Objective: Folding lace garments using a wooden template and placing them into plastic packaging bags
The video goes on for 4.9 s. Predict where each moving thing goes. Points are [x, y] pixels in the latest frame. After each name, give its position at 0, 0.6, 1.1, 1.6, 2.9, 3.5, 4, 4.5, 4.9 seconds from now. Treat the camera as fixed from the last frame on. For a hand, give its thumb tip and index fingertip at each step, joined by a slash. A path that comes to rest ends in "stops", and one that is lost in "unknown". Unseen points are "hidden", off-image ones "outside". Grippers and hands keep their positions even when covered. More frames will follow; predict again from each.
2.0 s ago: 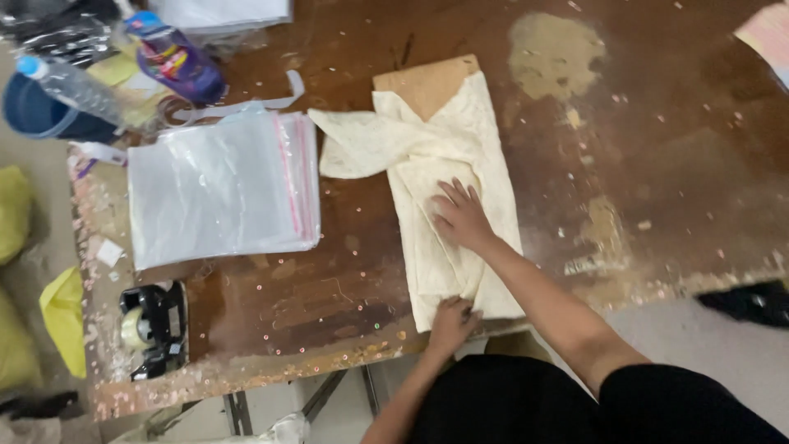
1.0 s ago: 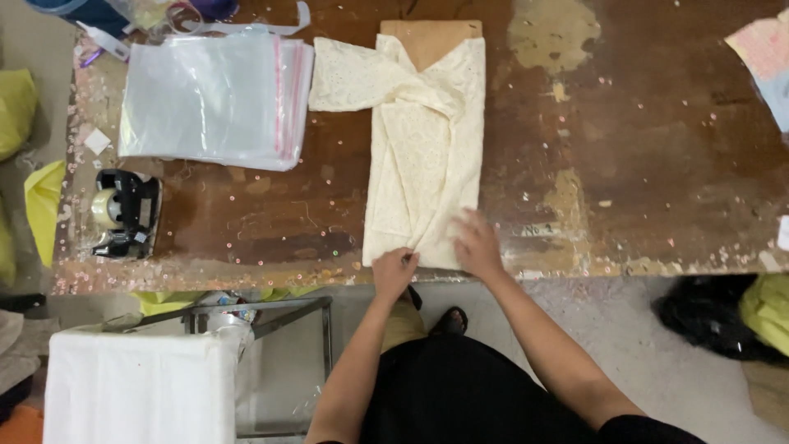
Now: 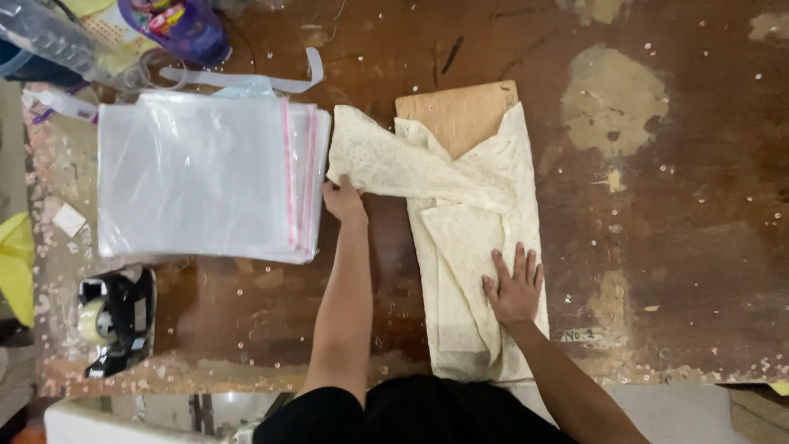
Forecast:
cream lace garment: [472, 241] [470, 253] [467, 258] [470, 226] [465, 258] [457, 209] [453, 169] [456, 151] [466, 172]
left hand: [347, 179]/[340, 183] [328, 281]/[314, 272] [358, 271]/[344, 265] [576, 233]/[575, 204] [392, 320]/[404, 294] [409, 260]/[409, 239] [403, 175]/[388, 173] [407, 142]/[381, 143] [401, 201]/[382, 185]
right hand: [485, 278]/[495, 251] [479, 281]/[491, 255] [464, 243]/[467, 213] [473, 213]/[483, 203] [563, 312]/[558, 288] [496, 238]/[493, 224] [497, 175]/[503, 188] [501, 151]/[513, 157] [515, 182]/[522, 170]

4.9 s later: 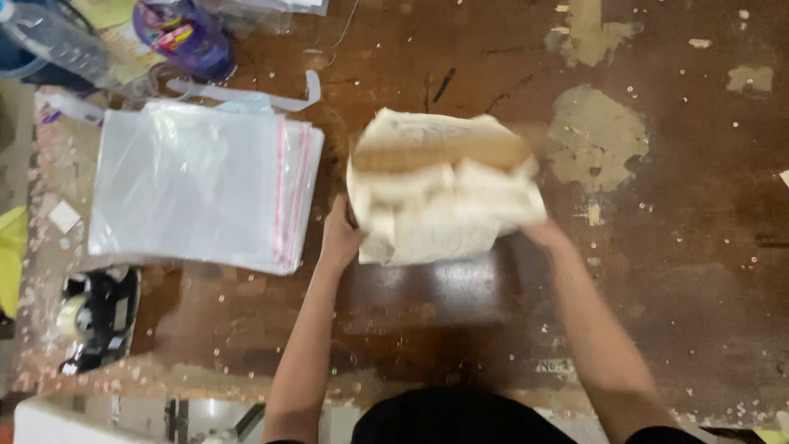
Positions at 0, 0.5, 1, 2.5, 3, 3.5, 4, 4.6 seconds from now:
cream lace garment: [441, 197] [454, 293] [459, 298] [479, 281] [469, 289] [445, 274] [443, 315] [439, 334]
wooden folding board: [441, 166] [462, 329] [466, 332] [490, 328] [468, 345] [485, 353] [588, 302] [588, 280]
left hand: [377, 221]/[361, 204] [378, 333]/[379, 308] [401, 340]/[386, 320] [526, 216]/[533, 215] [503, 285]/[515, 265] [456, 257]/[477, 238] [459, 307]/[480, 286] [401, 357]/[374, 332]
right hand: [487, 210]/[496, 198] [507, 264]/[513, 250] [555, 254]/[552, 215] [569, 263]/[566, 254] [485, 367]/[478, 365] [519, 412]/[514, 407] [578, 381]/[606, 367] [474, 320]/[488, 294]

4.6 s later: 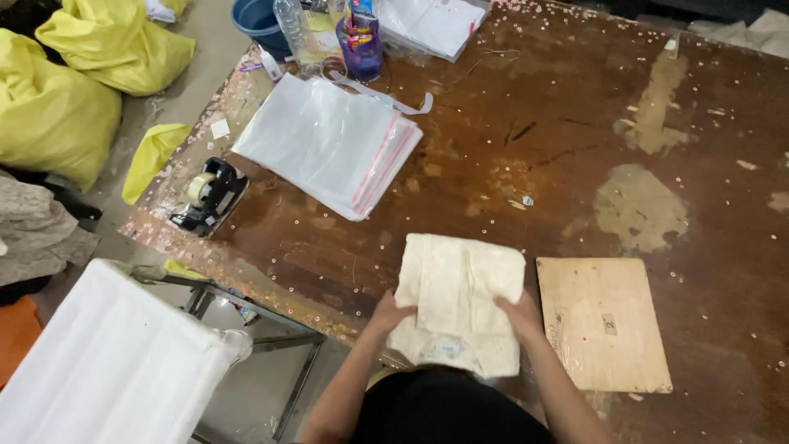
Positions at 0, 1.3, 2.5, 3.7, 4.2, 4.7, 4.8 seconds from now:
cream lace garment: [459, 302] [456, 233] [534, 357] [548, 374] [521, 345] [513, 342] [523, 338]
clear plastic packaging bag: hidden [324, 131] [463, 253] [473, 240] [489, 227] [472, 234] [468, 229]
left hand: [421, 307]/[402, 288] [373, 193]/[374, 188] [480, 329]/[484, 319] [502, 294]/[510, 287] [496, 284]/[512, 281] [504, 288]/[520, 282] [506, 289]/[522, 281]
right hand: [494, 295]/[511, 286] [451, 228]/[474, 229] [533, 355]/[555, 360] [541, 371]/[555, 373] [521, 326]/[521, 330] [502, 325]/[505, 324] [499, 327]/[505, 326]

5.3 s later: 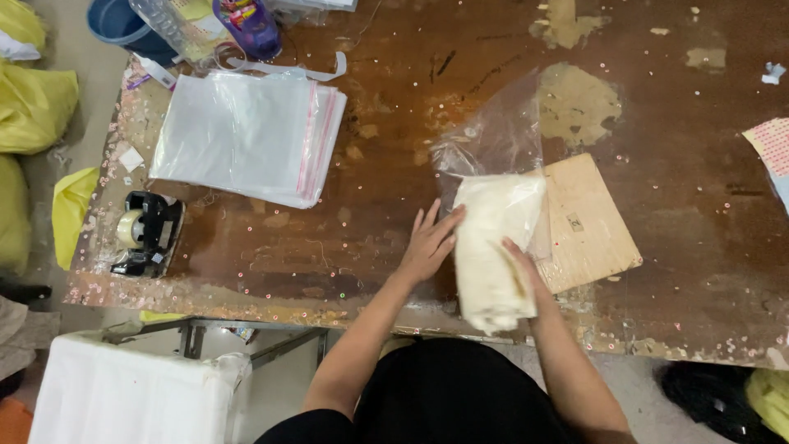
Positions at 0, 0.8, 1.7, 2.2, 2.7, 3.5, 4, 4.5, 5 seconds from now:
cream lace garment: [496, 250] [470, 246] [470, 225] [454, 222] [457, 227] [457, 214] [438, 193] stops
clear plastic packaging bag: [493, 166] [457, 199] [470, 240] [456, 229] [458, 230] [457, 220] [441, 205] stops
left hand: [453, 236]/[464, 217] [506, 263]/[510, 253] [456, 258]/[448, 254] [416, 230]/[401, 231] [431, 234]/[413, 237] [491, 258]/[496, 238] [473, 243]/[475, 221] [406, 263]/[402, 259] [400, 272]/[407, 269]
right hand: [483, 236]/[479, 257] [481, 261]/[483, 250] [457, 217]/[477, 208] [425, 268]/[418, 246] [475, 250]/[502, 228] [476, 247]/[476, 256] [459, 224]/[449, 224] [467, 249]/[482, 244] [408, 286]/[410, 280]

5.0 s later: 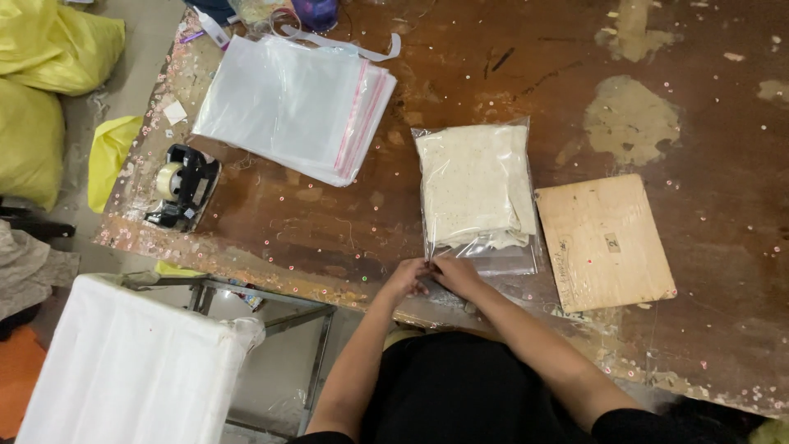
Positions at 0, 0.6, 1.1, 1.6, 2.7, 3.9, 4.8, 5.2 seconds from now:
cream lace garment: [476, 187] [475, 185] [475, 187] [476, 188] [471, 196] [473, 198] [487, 207] [483, 206]
left hand: [429, 262]/[434, 261] [424, 249]/[427, 254] [417, 247]/[418, 257] [404, 244]/[407, 246] [405, 273]/[415, 266] [415, 230]/[404, 226] [487, 215]/[482, 192] [487, 215]/[485, 194]
right hand: [432, 278]/[434, 272] [441, 275]/[438, 265] [422, 275]/[424, 271] [738, 383]/[746, 372] [529, 280]/[518, 272] [509, 257]/[511, 247] [500, 222]/[511, 200] [490, 212]/[497, 192]

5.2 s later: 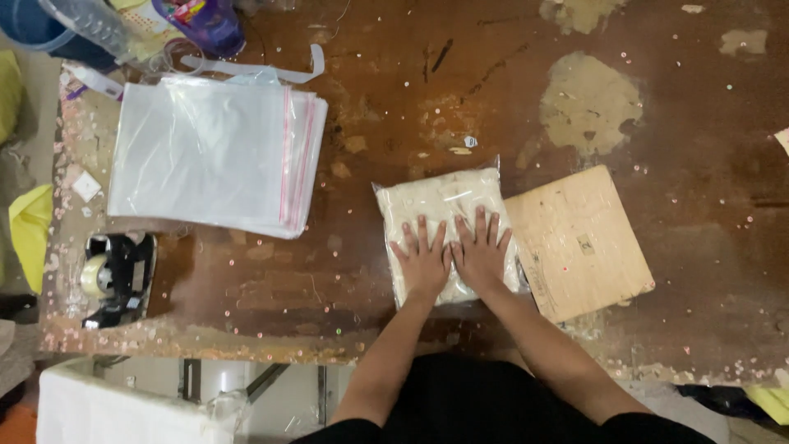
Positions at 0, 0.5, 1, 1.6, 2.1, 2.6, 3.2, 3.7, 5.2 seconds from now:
cream lace garment: [445, 237] [449, 235] [444, 183] hidden hidden hidden hidden hidden hidden
clear plastic packaging bag: [445, 234] [449, 232] [444, 183] hidden hidden hidden hidden hidden hidden
left hand: [451, 248]/[444, 223] [450, 245]/[446, 220] [442, 196]/[449, 173] [435, 195]/[438, 172] [473, 331]/[488, 311] outside outside outside outside
right hand: [454, 243]/[457, 218] [452, 242]/[457, 217] [428, 252]/[414, 240] [495, 132]/[501, 113] [473, 339]/[493, 318] outside outside outside outside

